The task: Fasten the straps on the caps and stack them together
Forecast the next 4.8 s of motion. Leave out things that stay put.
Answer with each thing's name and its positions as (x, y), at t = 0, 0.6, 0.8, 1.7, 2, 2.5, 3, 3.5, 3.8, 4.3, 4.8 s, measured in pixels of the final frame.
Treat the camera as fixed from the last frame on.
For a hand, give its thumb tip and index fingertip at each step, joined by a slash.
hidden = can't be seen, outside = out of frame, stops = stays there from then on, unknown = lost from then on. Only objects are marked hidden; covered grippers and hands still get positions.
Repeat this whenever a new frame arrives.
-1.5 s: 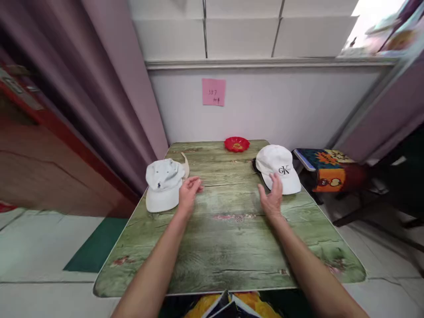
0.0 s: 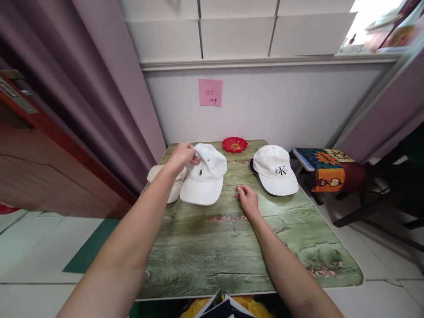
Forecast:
white cap with small navy logo: (204, 173) (217, 191) stops
left hand: (198, 152)/(196, 152) (202, 199)/(205, 197) (200, 201)/(204, 194) (208, 192)/(210, 187) (209, 186)/(206, 180) (214, 181)/(210, 182) (219, 186)/(215, 182) (211, 185)/(209, 180) (209, 188)/(207, 181) (211, 188)/(209, 181) (213, 191)/(211, 183)
right hand: (238, 188)/(237, 189) (237, 192)/(239, 179) (237, 194)/(235, 183) (235, 198)/(229, 201) (227, 169)/(227, 173) (217, 179)/(218, 184) (215, 183)/(220, 184) (224, 173)/(222, 177) (216, 180)/(218, 186) (215, 183)/(219, 190) (217, 185)/(219, 190)

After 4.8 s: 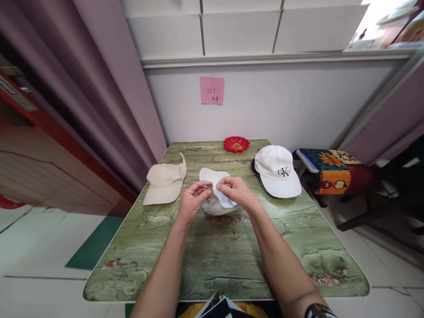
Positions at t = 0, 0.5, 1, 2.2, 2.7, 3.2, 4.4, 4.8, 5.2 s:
left hand: (212, 192)/(211, 184) (215, 193)/(213, 185) (214, 192)/(212, 185) (213, 195)/(211, 187) (211, 192)/(209, 184) (215, 195)/(213, 186) (219, 196)/(217, 187) (218, 195)/(216, 188) (217, 191)/(218, 190)
right hand: (217, 187)/(218, 191) (218, 186)/(219, 191) (215, 186)/(219, 193) (219, 189)/(221, 192) (224, 178)/(221, 190) (220, 190)/(221, 193) (218, 194)/(217, 193) (219, 192)/(221, 195) (223, 190)/(223, 195)

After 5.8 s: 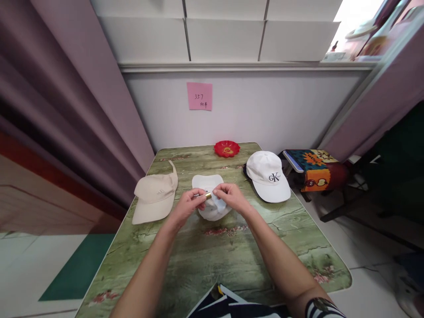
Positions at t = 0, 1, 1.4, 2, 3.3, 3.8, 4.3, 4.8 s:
white cap with small navy logo: (211, 199) (209, 198) (208, 200) (206, 201) (206, 204) (207, 204) (209, 204) (203, 207)
left hand: (209, 197)/(207, 198) (205, 197)/(202, 194) (205, 200)/(204, 198) (205, 202)/(202, 201) (202, 206)/(197, 214) (200, 207)/(197, 212) (189, 217)/(192, 197) (174, 188)/(184, 185)
right hand: (214, 192)/(215, 197) (205, 201)/(206, 202) (206, 198)/(208, 204) (205, 199)/(206, 203) (209, 204)/(212, 208) (213, 206)/(215, 210) (232, 219)/(223, 195) (230, 180)/(226, 185)

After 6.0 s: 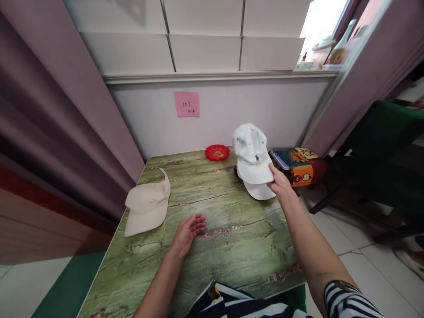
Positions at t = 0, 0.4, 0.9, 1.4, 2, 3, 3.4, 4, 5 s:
white cap with small navy logo: (252, 154) (258, 171) (258, 174) stops
beige cap: (147, 206) (147, 206) (147, 206) (154, 208) (191, 182) (206, 200) (201, 199) (197, 200) (197, 198)
left hand: (197, 216)/(200, 215) (196, 219)/(198, 218) (149, 207)/(139, 206) (157, 198)/(137, 197) (194, 203)/(173, 189) (204, 209)/(212, 201) (192, 201)/(193, 196) (184, 201)/(186, 197) (183, 202)/(181, 203)
right hand: (268, 165)/(267, 164) (274, 178)/(276, 181) (275, 184)/(284, 181) (232, 202)/(230, 196) (209, 188)/(211, 184) (221, 230)/(211, 223) (211, 197)/(211, 204) (199, 195)/(200, 203) (192, 202)/(192, 204)

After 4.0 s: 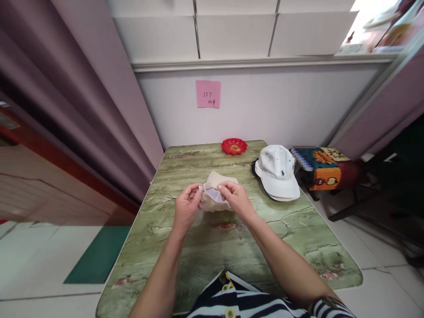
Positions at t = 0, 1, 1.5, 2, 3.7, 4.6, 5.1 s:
left hand: (203, 191)/(204, 186) (202, 192)/(200, 192) (205, 193)/(202, 193) (206, 193)/(204, 193) (206, 193)/(204, 192) (208, 192)/(206, 192) (213, 198)/(217, 192)
right hand: (218, 187)/(218, 194) (211, 192)/(210, 194) (212, 193)/(211, 195) (214, 192)/(213, 198) (213, 201)/(215, 193) stops

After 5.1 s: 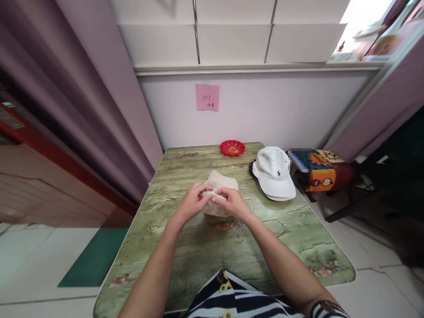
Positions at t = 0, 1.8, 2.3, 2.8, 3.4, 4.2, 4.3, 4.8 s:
beige cap: (219, 193) (209, 215) (211, 195) (213, 177) (274, 167) stops
right hand: (213, 199)/(213, 198) (235, 178)/(223, 180) (229, 196)/(218, 202) (246, 190)/(243, 185) (288, 182)/(290, 183) (296, 186)/(305, 188) (296, 183)/(313, 181) (269, 183)/(290, 176)

